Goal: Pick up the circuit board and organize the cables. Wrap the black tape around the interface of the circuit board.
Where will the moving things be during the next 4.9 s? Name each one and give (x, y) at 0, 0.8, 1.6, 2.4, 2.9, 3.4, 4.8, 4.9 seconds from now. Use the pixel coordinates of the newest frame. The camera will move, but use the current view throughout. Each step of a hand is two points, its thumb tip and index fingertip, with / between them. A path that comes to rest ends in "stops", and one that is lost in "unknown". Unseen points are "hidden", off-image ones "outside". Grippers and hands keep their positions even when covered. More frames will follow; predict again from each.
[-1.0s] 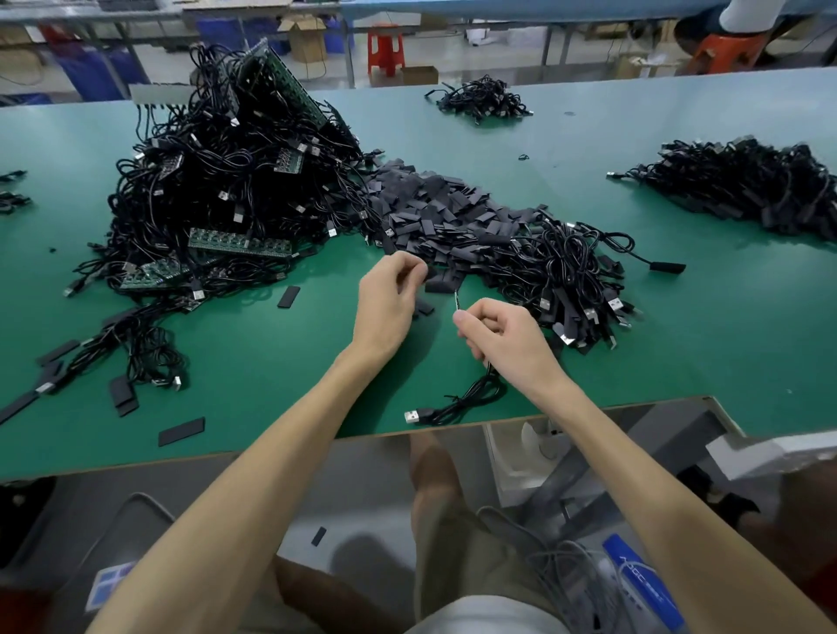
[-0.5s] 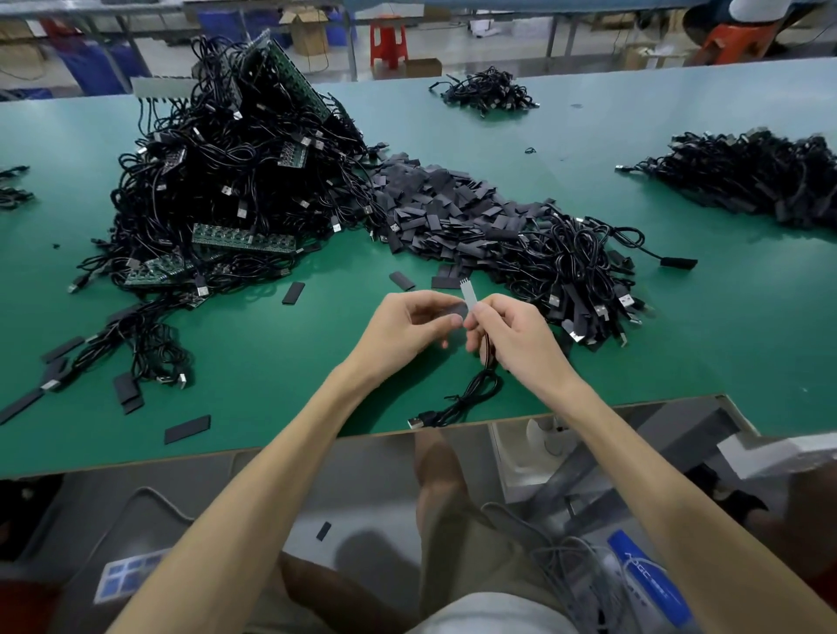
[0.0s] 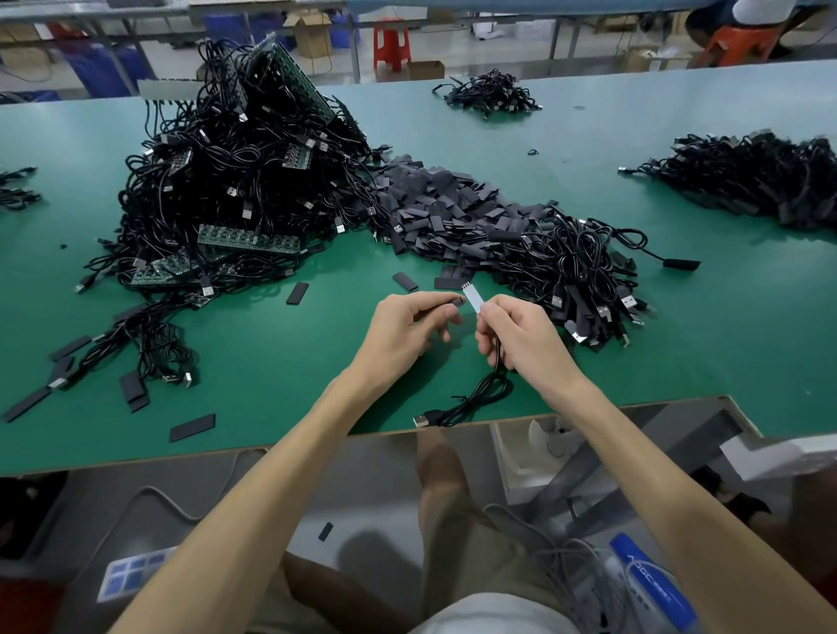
bundled black USB cable with small circuit board: (489, 387) (523, 394) (526, 394) (512, 390) (510, 389) (514, 391) (504, 389) (504, 390)
left hand: (450, 308)/(460, 301) (437, 309)/(455, 301) (433, 313)/(461, 297) (446, 319)/(462, 306) (452, 316)/(459, 299) (445, 318)/(451, 306) (454, 315)/(458, 323) (483, 351)/(484, 364)
right hand: (484, 309)/(481, 336) (488, 325)/(499, 342) (487, 326)/(504, 344) (471, 305)/(468, 343) (473, 301)/(464, 341) (471, 306)/(469, 345) (479, 305)/(471, 331) (481, 304)/(472, 331)

